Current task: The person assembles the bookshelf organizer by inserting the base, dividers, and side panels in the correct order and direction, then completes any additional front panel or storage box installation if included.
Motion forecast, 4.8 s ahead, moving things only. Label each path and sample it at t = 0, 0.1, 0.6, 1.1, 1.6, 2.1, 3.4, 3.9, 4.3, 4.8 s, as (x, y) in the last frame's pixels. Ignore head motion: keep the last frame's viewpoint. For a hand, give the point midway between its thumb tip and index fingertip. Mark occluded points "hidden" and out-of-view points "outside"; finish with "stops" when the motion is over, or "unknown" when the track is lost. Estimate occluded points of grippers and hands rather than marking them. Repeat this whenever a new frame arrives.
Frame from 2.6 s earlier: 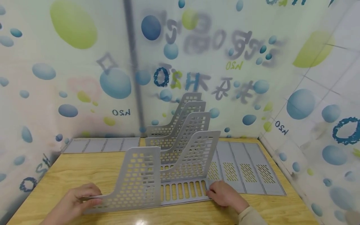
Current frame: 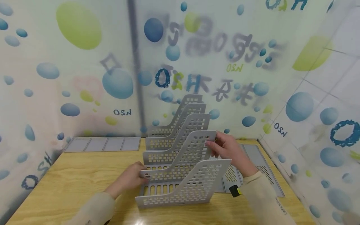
gray file organizer base with dividers: (179, 157) (179, 158) (180, 143) (160, 150) (164, 157) (164, 159) (159, 158) (158, 157) stops
gray perforated side panel: (194, 187) (194, 186) (188, 173) (160, 199) (161, 206) (161, 206) (157, 205) (156, 204) (156, 204) (153, 203)
gray vented back panel: (252, 161) (252, 161) (252, 161) (252, 161) (252, 161) (252, 161) (242, 166) (242, 166) (241, 178) (235, 178)
left hand: (146, 179) (145, 180) (139, 158) (128, 157) (140, 149) (141, 141) (132, 138) (129, 138) (130, 138) (126, 138)
right hand: (204, 144) (204, 143) (222, 136) (214, 168) (204, 184) (210, 186) (231, 176) (230, 176) (228, 185) (225, 176)

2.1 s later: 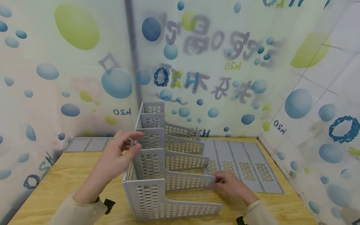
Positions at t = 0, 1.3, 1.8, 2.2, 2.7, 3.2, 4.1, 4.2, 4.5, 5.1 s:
gray file organizer base with dividers: (163, 157) (158, 156) (157, 155) (156, 155) (155, 154) (156, 156) (157, 156) (157, 156) (161, 156) (154, 159)
gray perforated side panel: (160, 204) (156, 202) (155, 201) (155, 202) (152, 200) (153, 201) (153, 201) (153, 201) (159, 203) (148, 205)
gray vented back panel: (241, 166) (239, 163) (239, 163) (238, 174) (233, 175) (225, 176) (224, 175) (222, 173) (222, 173) (215, 175)
left hand: (139, 139) (131, 136) (128, 136) (129, 136) (125, 137) (127, 137) (128, 137) (129, 137) (134, 137) (124, 138)
right hand: (209, 184) (231, 174) (230, 174) (228, 183) (225, 174) (216, 177) (219, 168) (218, 167) (218, 167) (213, 172)

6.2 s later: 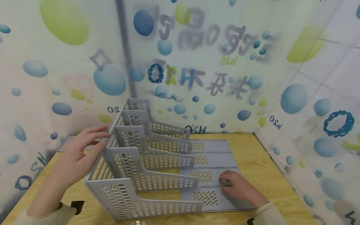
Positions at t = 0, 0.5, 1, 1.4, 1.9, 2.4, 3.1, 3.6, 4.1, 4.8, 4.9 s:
gray vented back panel: (211, 171) (212, 172) (211, 171) (211, 171) (218, 169) stops
left hand: (106, 139) (101, 150) (111, 140) (110, 140) (111, 140) (112, 141) (112, 140) (111, 140) stops
right hand: (216, 186) (237, 176) unknown

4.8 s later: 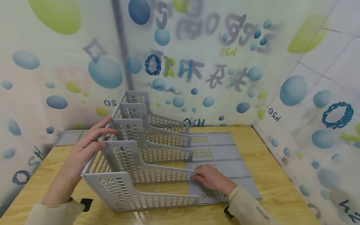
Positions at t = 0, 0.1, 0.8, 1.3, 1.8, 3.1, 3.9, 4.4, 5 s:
gray vented back panel: (217, 162) (216, 162) (215, 164) (215, 164) hidden (206, 163) stops
right hand: (194, 180) (193, 181) (190, 161) (190, 162) unknown

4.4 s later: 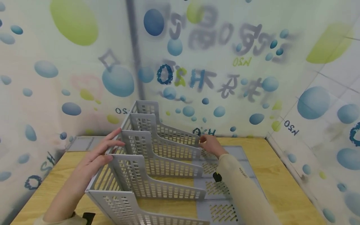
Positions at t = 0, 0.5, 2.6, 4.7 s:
gray file organizer base with dividers: (148, 162) (148, 161) (160, 160) hidden
gray perforated side panel: (137, 214) (137, 213) (154, 206) hidden
gray vented back panel: (217, 179) (217, 179) (210, 181) (195, 177)
left hand: (116, 150) (116, 149) (123, 146) unknown
right hand: (196, 146) (193, 143) (234, 173) (219, 168)

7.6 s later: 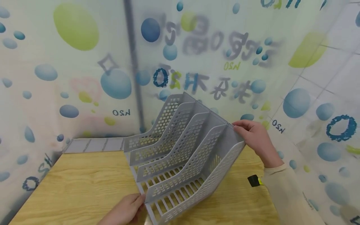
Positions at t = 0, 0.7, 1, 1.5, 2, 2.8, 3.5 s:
gray file organizer base with dividers: (177, 159) (181, 161) (174, 166) (179, 168) stops
gray perforated side panel: (208, 186) (219, 179) (219, 179) (225, 179) stops
gray vented back panel: (209, 139) (199, 131) (186, 131) (181, 134) stops
left hand: (142, 202) (134, 148) (141, 113) (148, 116) (146, 121) stops
right hand: (230, 125) (225, 113) (215, 112) (209, 119) (207, 121) stops

